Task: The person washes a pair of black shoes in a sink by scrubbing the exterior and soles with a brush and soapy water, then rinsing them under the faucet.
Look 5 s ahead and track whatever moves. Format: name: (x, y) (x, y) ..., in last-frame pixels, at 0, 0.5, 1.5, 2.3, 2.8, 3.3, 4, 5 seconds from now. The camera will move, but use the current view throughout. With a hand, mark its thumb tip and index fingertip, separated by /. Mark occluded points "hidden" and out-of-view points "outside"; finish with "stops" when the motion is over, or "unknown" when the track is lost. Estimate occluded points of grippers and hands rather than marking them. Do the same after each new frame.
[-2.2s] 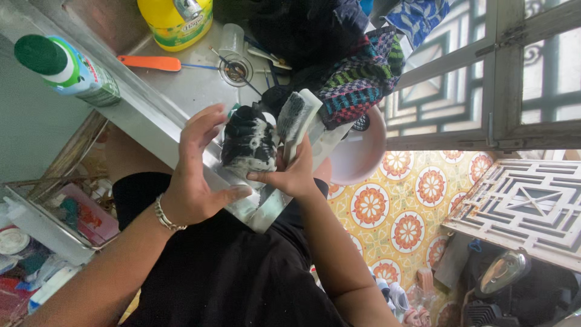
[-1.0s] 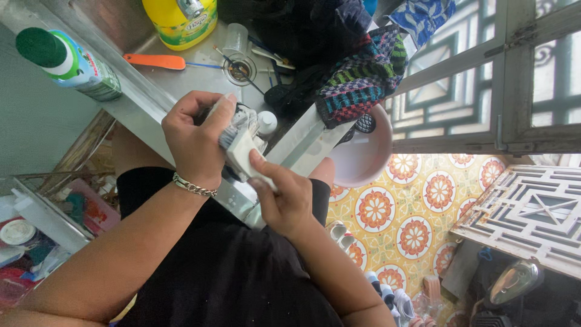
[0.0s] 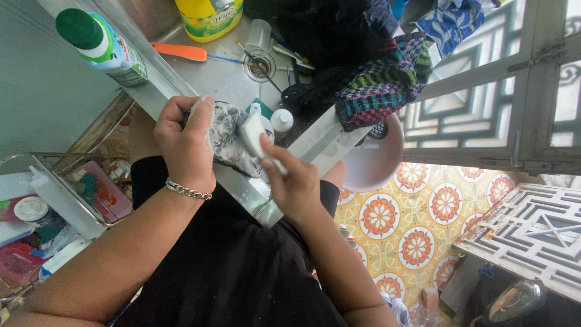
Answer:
black sneaker: (227, 136) (231, 137) (222, 132) (226, 136) (228, 136) (225, 140) (257, 102) (257, 69)
white scrub brush: (256, 134) (262, 132) (247, 144) (244, 153) (243, 166) (241, 146) (279, 56) (297, 39)
left hand: (205, 100)/(205, 108) (200, 101)/(201, 109) (208, 102)/(195, 100) (205, 106)/(196, 105) (208, 110)/(199, 108) (210, 117)/(201, 115) (247, 25)/(255, 34) outside
right hand: (265, 160)/(265, 140) (264, 160)/(263, 139) (255, 168)/(253, 147) (254, 177)/(252, 158) (254, 179)/(253, 161) (253, 170)/(253, 150) (264, 88)/(258, 76) (264, 44)/(263, 48)

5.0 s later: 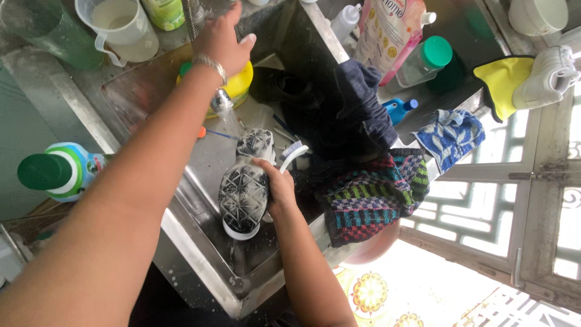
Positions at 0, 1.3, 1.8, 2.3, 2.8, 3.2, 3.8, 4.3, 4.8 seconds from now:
black sneaker: (247, 183) (237, 177) (236, 170) (250, 135) (266, 120) (291, 115) (303, 116) (265, 139) (176, 296)
white scrub brush: (291, 156) (258, 142) (265, 134) (293, 129) (306, 132) (333, 133) (348, 129) (320, 123) (246, 201)
left hand: (255, 31)/(241, 12) (223, 122)/(226, 122) (227, 117)/(227, 120) (234, 124)/(233, 134) (229, 118)/(233, 125) (243, 124)/(245, 144) (229, 42)/(219, 38) (278, 73)/(270, 83) (165, 282)/(169, 236)
right hand: (257, 161)/(256, 160) (233, 161)/(236, 160) (240, 154)/(238, 152) (254, 133)/(266, 128) (272, 123)/(282, 116) (301, 118)/(312, 118) (324, 119)/(322, 112) (285, 144)/(287, 120) (250, 221)/(256, 212)

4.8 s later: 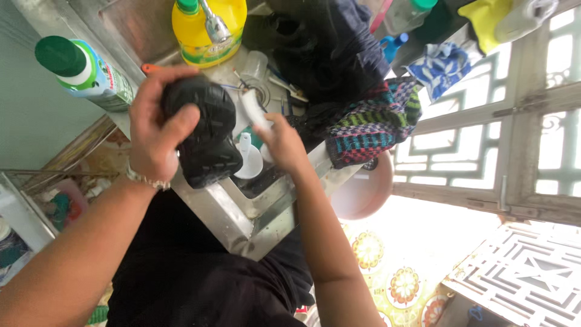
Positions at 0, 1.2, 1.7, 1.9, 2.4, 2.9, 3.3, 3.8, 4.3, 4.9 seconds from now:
black sneaker: (203, 130) (223, 163) (236, 162) (230, 152) (235, 156) (228, 157) (215, 162) (202, 201) (173, 217) (174, 223)
white scrub brush: (255, 111) (240, 155) (268, 142) (242, 177) (265, 142) (245, 168) (245, 177) (259, 182) (221, 215) (220, 201)
left hand: (195, 108)/(195, 75) (237, 103)/(219, 110) (237, 103)/(220, 112) (231, 102)/(216, 111) (224, 102)/(209, 112) (212, 108)/(198, 118) (196, 115)/(181, 126) (196, 186)/(155, 179) (148, 223)/(106, 221) (147, 245)/(119, 236)
right hand: (260, 129)/(265, 124) (245, 182)/(258, 146) (259, 169)/(275, 136) (242, 193)/(256, 166) (257, 172)/(273, 140) (243, 187)/(258, 155) (243, 200)/(255, 167) (256, 207)/(261, 176) (234, 238)/(233, 205) (229, 232)/(226, 199)

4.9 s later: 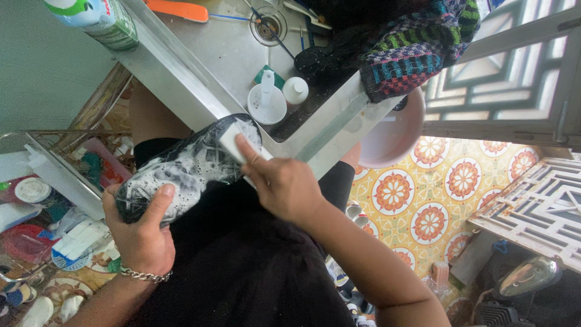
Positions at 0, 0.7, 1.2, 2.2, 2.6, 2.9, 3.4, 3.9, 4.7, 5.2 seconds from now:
black sneaker: (191, 169) (198, 173) (205, 173) (215, 151) (198, 125) (201, 121) (238, 130) (239, 144) (239, 155) (233, 150)
white scrub brush: (235, 143) (232, 144) (258, 138) (261, 132) (267, 103) (269, 109) (272, 134) (300, 118) (296, 109) (262, 149)
left hand: (167, 190)/(138, 183) (184, 202)/(156, 191) (182, 195)/(157, 189) (208, 176)/(167, 173) (217, 168)/(157, 156) (211, 166)/(156, 133) (231, 175)/(212, 146) (228, 192)/(217, 163) (214, 207)/(203, 180) (226, 194)/(207, 169)
right hand: (248, 175)/(241, 140) (249, 173)/(243, 142) (256, 175)/(251, 139) (273, 154)/(269, 124) (277, 113)/(280, 106) (282, 113)/(278, 107) (287, 154)/(289, 128) (301, 144)/(302, 119) (301, 136)/(302, 115) (281, 174)/(278, 147)

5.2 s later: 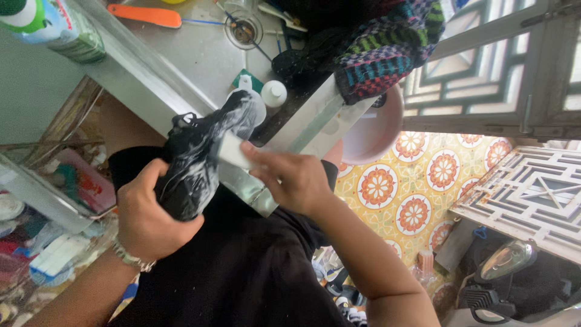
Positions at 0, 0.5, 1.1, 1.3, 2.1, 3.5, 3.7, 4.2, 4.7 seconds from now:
black sneaker: (205, 154) (227, 133) (237, 127) (236, 130) (234, 127) (237, 119) (239, 121) (282, 130) (273, 97)
white scrub brush: (234, 152) (233, 183) (229, 190) (257, 155) (258, 143) (306, 163) (316, 156) (339, 142) (335, 124)
left hand: (201, 199)/(179, 176) (223, 187)/(203, 163) (237, 185)/(219, 158) (231, 186)/(215, 158) (223, 190)/(204, 154) (292, 185)/(269, 146) (290, 179)/(268, 141) (312, 162)/(285, 106) (296, 139)/(284, 115)
right hand: (256, 176)/(250, 149) (252, 196)/(246, 169) (259, 196)/(252, 171) (265, 179)/(259, 155) (264, 169)/(259, 144) (311, 184)/(316, 162) (316, 178)/(322, 158) (339, 164)/(353, 144) (335, 147)/(345, 128)

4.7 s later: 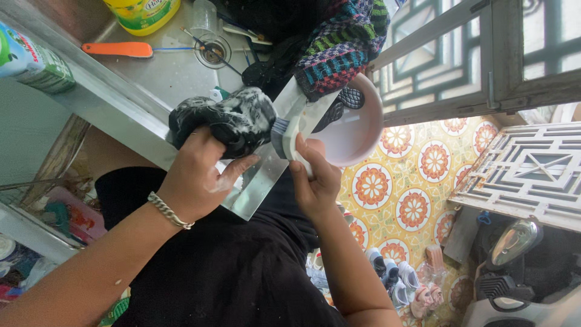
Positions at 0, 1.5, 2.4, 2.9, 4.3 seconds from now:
black sneaker: (224, 123) (221, 175) (218, 172) (218, 171) (217, 179)
white scrub brush: (290, 138) (263, 144) (247, 157) (246, 155) (281, 164)
left hand: (253, 159)/(239, 138) (249, 121)/(241, 130) (244, 121)/(241, 127) (246, 122)/(245, 125) (241, 157)/(235, 133)
right hand: (294, 160)/(299, 141) (274, 162)/(274, 146) (264, 175)/(261, 156) (262, 173)/(259, 151) (288, 181)/(290, 161)

